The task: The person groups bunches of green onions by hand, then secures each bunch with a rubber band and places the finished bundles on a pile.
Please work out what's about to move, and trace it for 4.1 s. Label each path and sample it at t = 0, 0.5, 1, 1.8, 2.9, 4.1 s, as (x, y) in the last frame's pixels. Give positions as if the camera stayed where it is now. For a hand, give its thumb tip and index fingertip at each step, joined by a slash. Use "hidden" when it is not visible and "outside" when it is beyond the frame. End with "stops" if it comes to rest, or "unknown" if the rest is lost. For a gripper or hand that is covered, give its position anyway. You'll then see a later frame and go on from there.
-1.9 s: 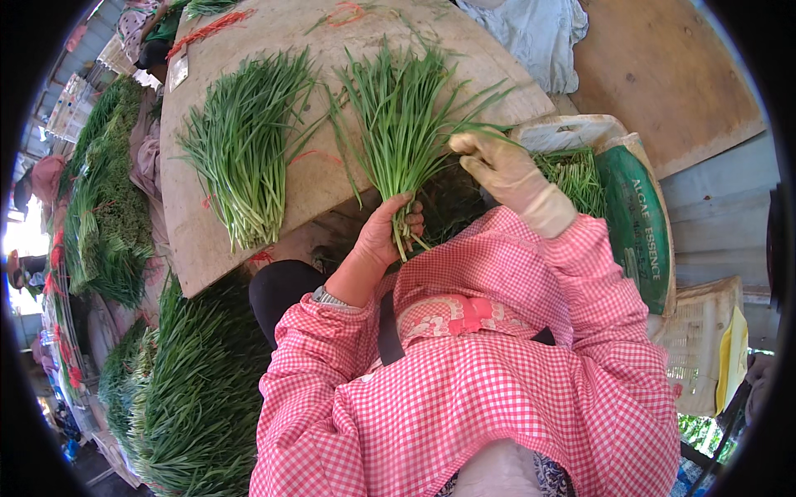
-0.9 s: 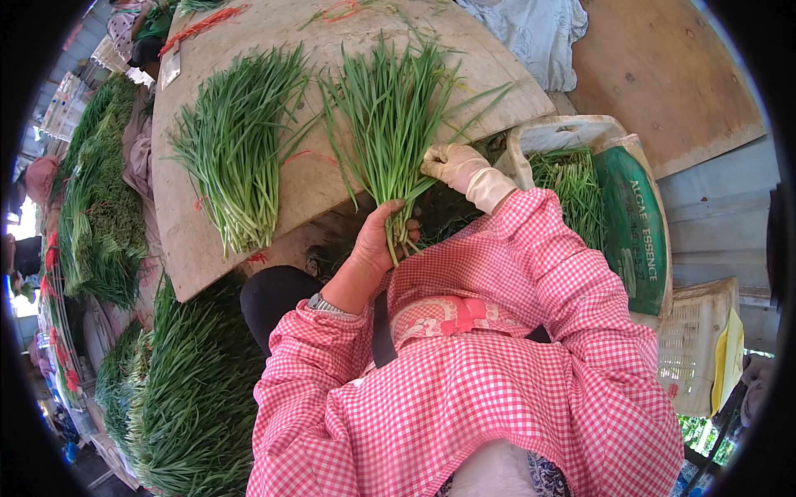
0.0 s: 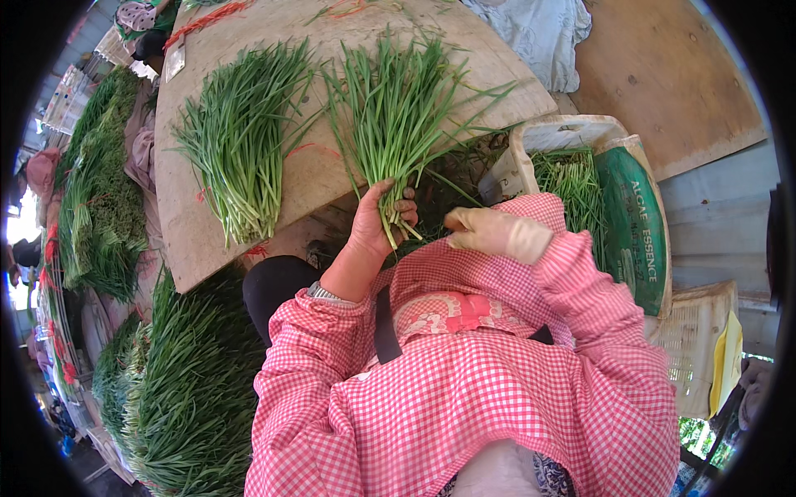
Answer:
bunch of green onions: (392, 132) (397, 132) (389, 136) (414, 125) (411, 137) (400, 136)
left hand: (389, 180)/(407, 180) (398, 187)/(409, 189) (403, 183)/(410, 185) (428, 207)/(423, 193) (415, 199)/(422, 196) (420, 196)/(419, 188)
right hand: (445, 230)/(441, 226) (421, 195)/(423, 200) (436, 230)/(439, 228) (427, 141)/(423, 127) (420, 173)/(409, 182) (409, 184)/(415, 176)

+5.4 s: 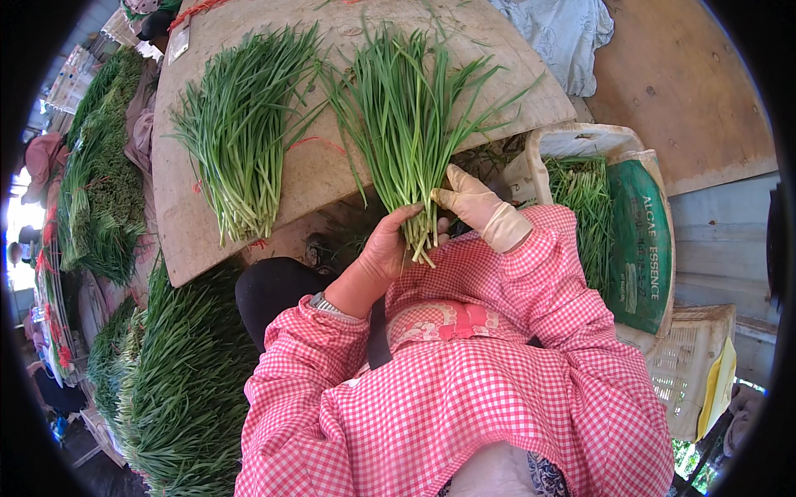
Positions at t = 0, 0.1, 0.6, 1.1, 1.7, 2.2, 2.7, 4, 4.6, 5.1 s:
left hand: (413, 204)/(435, 206) (411, 207)/(432, 209) (430, 213)/(433, 204) (426, 218)/(434, 214) (433, 221)/(433, 209) (436, 221)/(434, 208) (439, 226)/(435, 211) (443, 229)/(443, 207) (439, 229)/(452, 213) (419, 213)/(433, 215)
right hand: (430, 190)/(425, 173) (431, 190)/(434, 177) (412, 203)/(430, 185) (436, 192)/(439, 161) (431, 195)/(410, 157) (424, 190)/(407, 176) (440, 199)/(431, 177) (419, 222)/(427, 203) (464, 278)/(464, 274) (432, 200)/(426, 177)

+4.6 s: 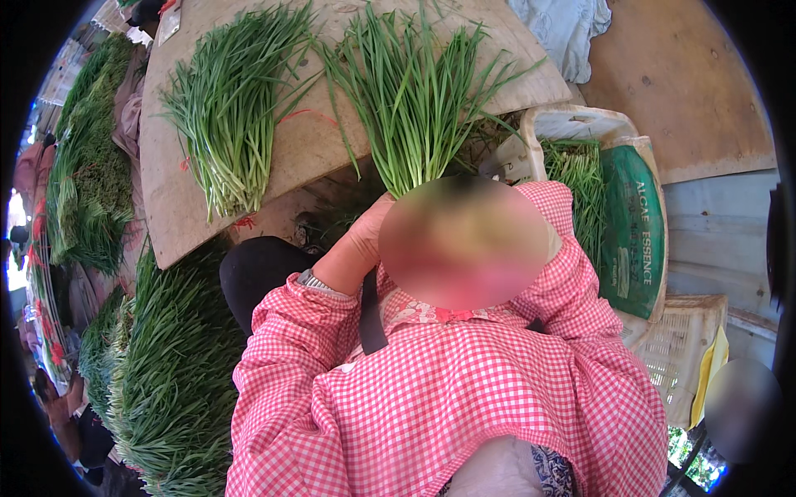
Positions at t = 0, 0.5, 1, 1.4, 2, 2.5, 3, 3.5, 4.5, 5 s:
bunch of green onions: (410, 119) (407, 119) (406, 119) (405, 117) (404, 119) (406, 112) (395, 109) (399, 114) (396, 117) (397, 120)
left hand: (434, 201)/(446, 186) (412, 187)/(426, 190) (402, 183)/(424, 185) (403, 180)/(426, 182) (401, 176)/(423, 183) (402, 171)/(422, 179) (392, 160)/(411, 168) (397, 165)/(413, 171) (397, 169)/(408, 173) (389, 156)/(412, 168)
right hand: (461, 250)/(460, 246) (426, 173)/(420, 150) (426, 162)/(429, 149) (419, 159)/(422, 138) (463, 122)/(459, 128) (420, 245)/(422, 251) (453, 202)/(463, 172) (436, 263)/(437, 258) (363, 295)/(363, 289) (437, 247)/(443, 235)

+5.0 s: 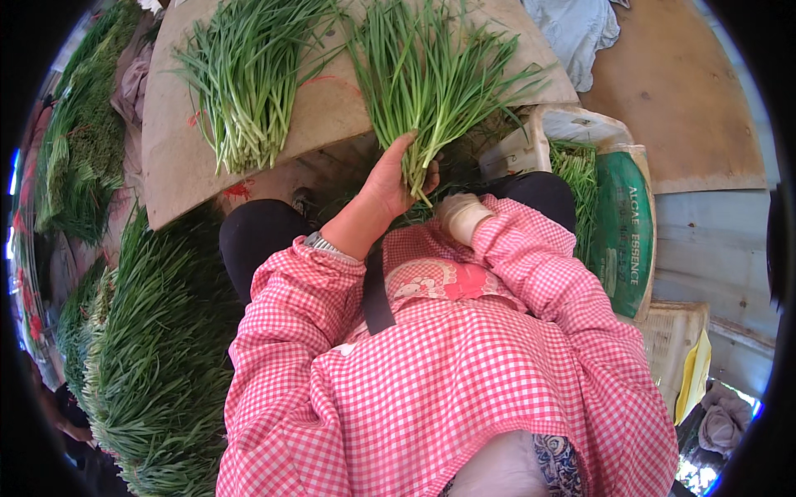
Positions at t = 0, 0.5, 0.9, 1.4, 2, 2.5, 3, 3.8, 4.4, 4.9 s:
bunch of green onions: (422, 97) (426, 92) (426, 89) (427, 90) (429, 88) (431, 91) (433, 91) (443, 96) (421, 90) (448, 92)
left hand: (410, 130)/(431, 144) (406, 125)/(437, 141) (402, 126)/(440, 146) (414, 131)/(442, 143) (421, 140)/(446, 143) (414, 132)/(444, 140) (406, 132)/(446, 143) (438, 155)/(445, 160) (421, 144)/(430, 149) (440, 154)/(450, 166)
right hand: (440, 230)/(445, 219) (427, 185)/(433, 178) (415, 160)/(418, 162) (437, 152)/(435, 138) (447, 120)/(437, 134) (431, 155)/(431, 138) (431, 157)/(432, 160) (474, 139)/(453, 125) (667, 70)/(656, 54) (478, 131)/(469, 123)

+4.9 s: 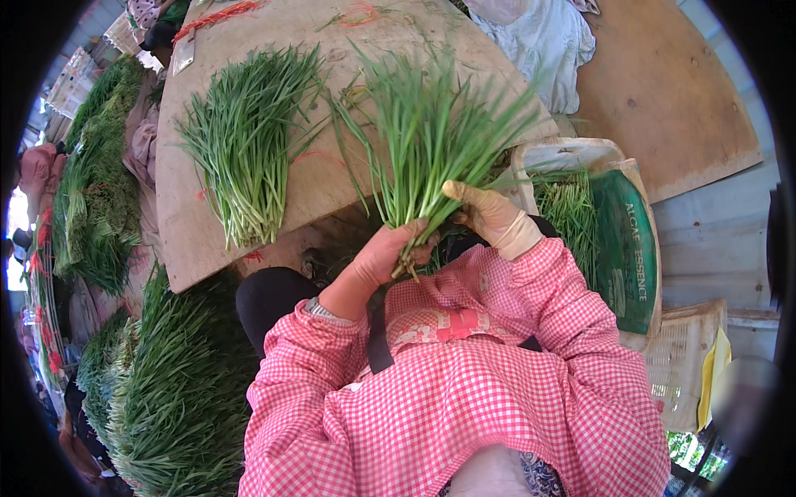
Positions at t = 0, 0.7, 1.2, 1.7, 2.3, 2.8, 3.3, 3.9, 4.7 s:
bunch of green onions: (420, 155) (427, 153) (460, 121) (422, 142) (381, 161) (430, 139) (415, 74) (249, 153) (275, 147)
left hand: (420, 216)/(432, 225) (447, 207)/(448, 197) (454, 232)/(437, 188) (428, 196)/(441, 178) (408, 185)/(418, 165) (451, 194)/(432, 155) (432, 111)/(415, 73) (277, 132)/(266, 117) (299, 138)/(295, 116)
right hand: (451, 190)/(444, 182) (446, 214)/(431, 211) (451, 157)/(443, 156) (462, 194)/(442, 203) (422, 286)/(418, 302) (428, 175)/(428, 151) (390, 115)/(391, 88) (418, 180)/(411, 186) (408, 184)/(407, 188)

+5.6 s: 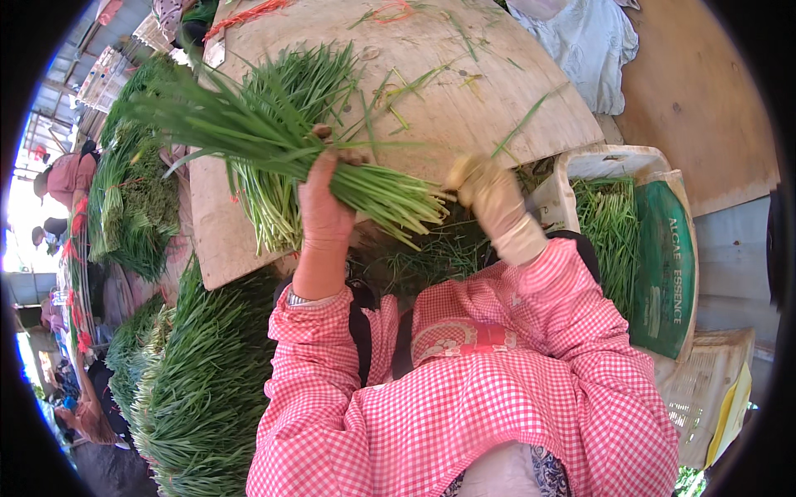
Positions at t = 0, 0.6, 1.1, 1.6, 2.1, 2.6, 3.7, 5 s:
bunch of green onions: (305, 162) (277, 184) (277, 187) (276, 191) (294, 188) (308, 159) (349, 134) (432, 160)
left hand: (335, 150)/(328, 133) (263, 176)/(275, 142) (267, 180)/(275, 148) (259, 185)/(263, 153) (281, 177)/(291, 147) (349, 166)/(348, 142) (389, 152)/(392, 136) (439, 216)/(447, 231)
right hand: (464, 164)/(453, 170) (423, 254)/(418, 264) (449, 179)/(435, 195) (472, 219)/(449, 226) (424, 234)/(421, 240) (419, 263)/(411, 195) (495, 230)/(490, 210) (469, 199)/(474, 222)

